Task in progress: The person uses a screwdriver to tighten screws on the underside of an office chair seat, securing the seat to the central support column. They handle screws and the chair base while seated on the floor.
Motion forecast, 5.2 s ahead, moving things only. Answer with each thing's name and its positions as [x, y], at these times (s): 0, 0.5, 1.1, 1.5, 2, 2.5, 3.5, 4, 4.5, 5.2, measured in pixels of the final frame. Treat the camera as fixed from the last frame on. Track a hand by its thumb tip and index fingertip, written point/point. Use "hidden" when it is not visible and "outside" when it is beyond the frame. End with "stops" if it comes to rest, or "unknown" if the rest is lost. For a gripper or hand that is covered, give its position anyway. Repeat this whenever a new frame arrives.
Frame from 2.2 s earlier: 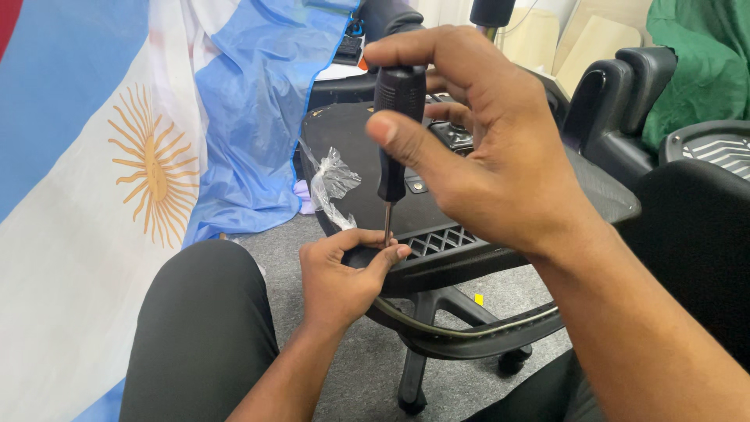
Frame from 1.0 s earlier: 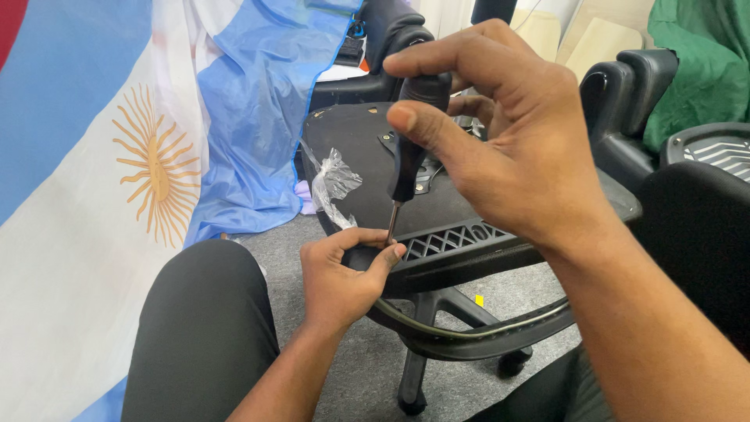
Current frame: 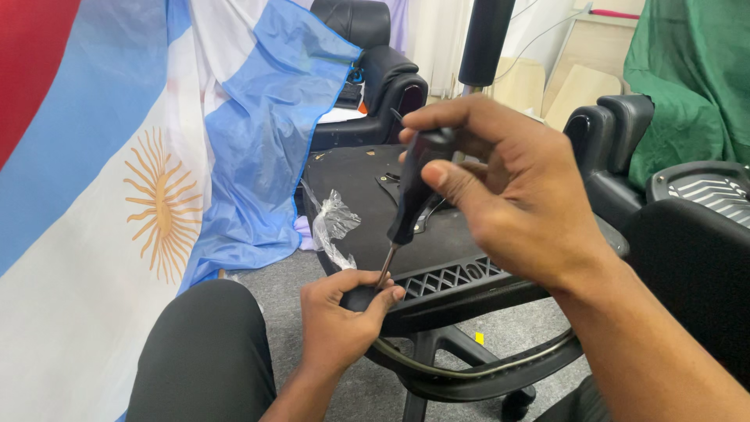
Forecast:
black-handled screwdriver: [409, 211] [450, 203] [443, 223] [415, 240] [414, 244] [407, 244] [385, 232] stops
small silver screw: [379, 287] hidden hidden hidden hidden hidden [458, 246] [503, 259] [549, 271] [663, 305]
left hand: [397, 290]/[391, 281] [386, 291]/[383, 285] [371, 292]/[375, 282] [390, 309]/[367, 279] [383, 296]/[357, 285] [381, 270]/[372, 271] [455, 246]/[448, 247] [502, 257]/[492, 257] [548, 274]/[541, 263] [663, 297]/[662, 295]
right hand: [424, 173]/[409, 125] [483, 167]/[493, 142] [494, 210]/[503, 201] [447, 247]/[458, 229] [445, 250]/[450, 235] [437, 246]/[438, 235] [459, 257]/[456, 246] [500, 263]/[493, 258] [551, 278]/[542, 269] [666, 314]/[654, 305]

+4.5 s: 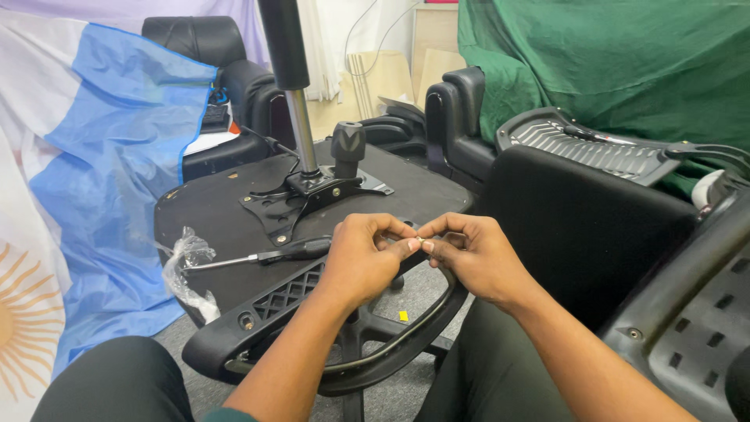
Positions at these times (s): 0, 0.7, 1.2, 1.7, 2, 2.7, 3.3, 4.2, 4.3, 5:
black loop armrest with lattice bar: [311, 287] [311, 287] [311, 287] [311, 287] [311, 287] [311, 287] [311, 287] [311, 287] [311, 287] [314, 260]
small silver screw: [420, 240] [511, 242] [590, 271] [651, 316] [719, 340] outside hidden hidden hidden hidden
left hand: [416, 243]/[411, 236] [506, 236]/[507, 235] [585, 270]/[576, 267] [644, 306]/[643, 316] [655, 340]/[648, 343] [630, 342]/[618, 342] [644, 326]/[637, 328] [477, 236]/[477, 230] [447, 231]/[446, 222] [351, 268]/[325, 244]
right hand: [424, 246]/[417, 240] [516, 249]/[508, 244] [592, 280]/[582, 274] [657, 329]/[645, 310] [724, 355]/[713, 335] outside outside [550, 261]/[551, 254] [513, 262]/[517, 250] [418, 265]/[434, 228]

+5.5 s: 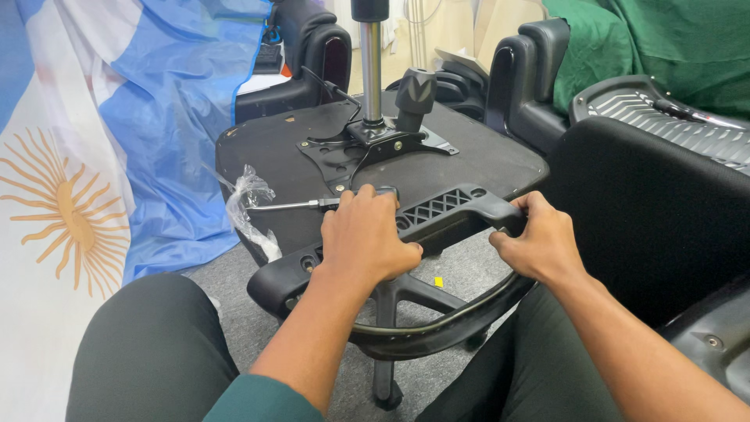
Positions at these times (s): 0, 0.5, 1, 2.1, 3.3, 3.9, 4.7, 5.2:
black loop armrest with lattice bar: [396, 226] [401, 224] [408, 209] [429, 181] [664, 207] outside outside outside
left hand: [410, 251]/[391, 212] [422, 257]/[392, 211] [413, 232]/[388, 214] [426, 199]/[409, 169] [645, 179]/[609, 212] outside outside outside
right hand: [497, 238]/[514, 214] [502, 237]/[512, 205] [512, 206]/[528, 172] [585, 228]/[645, 217] outside outside outside outside

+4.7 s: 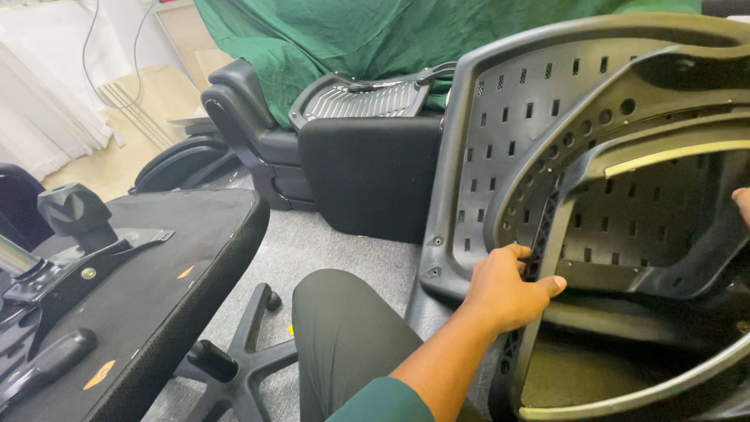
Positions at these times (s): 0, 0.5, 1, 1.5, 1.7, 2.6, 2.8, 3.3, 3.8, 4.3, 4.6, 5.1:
black-handled screwdriver: [18, 383] [18, 383] [18, 383] [18, 383] [18, 383] [64, 368] [69, 345] [112, 304] [177, 288] [177, 273] [181, 271] [204, 249]
black loop armrest with lattice bar: [533, 275] [546, 279] [525, 341] hidden hidden hidden hidden hidden hidden hidden hidden hidden
black chair seat with support column: [59, 307] [59, 307] [59, 307] [59, 307] [59, 307] [59, 325] [78, 311] [70, 318] [65, 330] [74, 324] [86, 316] [80, 330]
left hand: [560, 285]/[524, 255] [520, 274]/[502, 255] [377, 242]/[372, 237] [196, 281]/[198, 275] [64, 332]/[56, 326] [81, 375]/outside [67, 374]/outside [124, 361]/[61, 356] [165, 365]/[88, 369] [155, 360]/[103, 362] [119, 359]/[90, 344] [144, 343]/[126, 334]
right hand: [696, 180]/[718, 175] [634, 162]/[679, 135] [473, 189]/[498, 147] [303, 258]/[305, 218] [210, 306]/[206, 269] [115, 352]/[121, 317] [110, 342]/[127, 307] [134, 274]/[159, 272] [194, 243]/[214, 243] [184, 247]/[214, 240] [185, 241]/[214, 238] [207, 226]/[230, 216]

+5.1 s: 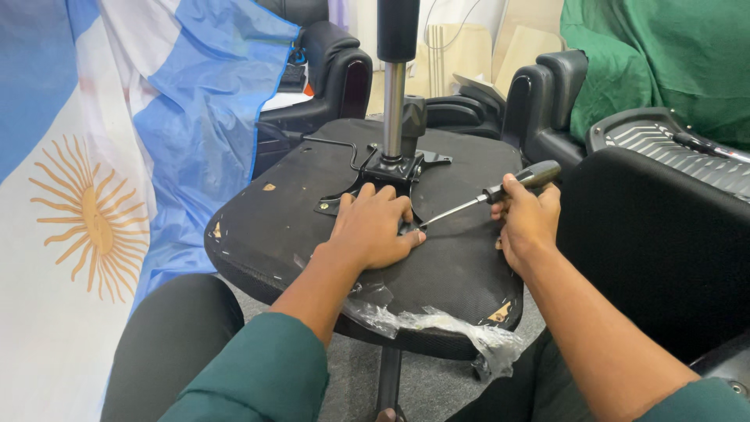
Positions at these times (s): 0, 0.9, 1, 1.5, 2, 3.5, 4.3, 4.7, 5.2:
black-handled screwdriver: [493, 195] [469, 151] [465, 152] [458, 150] [449, 148] [442, 149] [441, 152] [432, 149] [450, 146]
left hand: [419, 239]/[405, 222] [458, 243]/[441, 229] [457, 243]/[440, 229] [458, 249]/[437, 221] [461, 247]/[441, 219] [460, 238]/[442, 233] stops
right hand: [506, 177]/[521, 179] [467, 148]/[513, 66] [460, 148]/[507, 68] [450, 128]/[487, 71] [449, 126]/[464, 72] [442, 60]/[440, 82] [435, 69]/[433, 88] [435, 71]/[421, 77] [448, 79]/[456, 67]

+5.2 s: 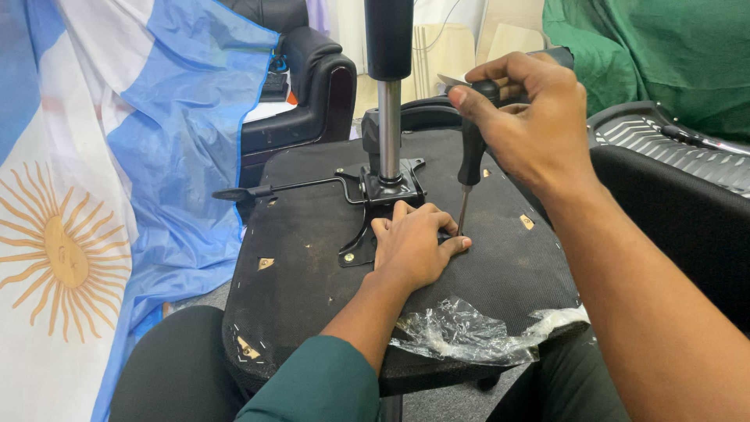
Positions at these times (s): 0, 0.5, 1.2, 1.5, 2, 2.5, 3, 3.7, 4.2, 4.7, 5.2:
right hand: [463, 90]/[470, 77] [463, 103]/[477, 82] [457, 117]/[455, 89] [475, 113]/[466, 92] [478, 113]/[475, 87] [481, 107]/[471, 88] [476, 116]/[460, 86] [470, 153]/[475, 135] [489, 159]/[473, 141] [472, 139]/[484, 129] [487, 150]/[477, 134]

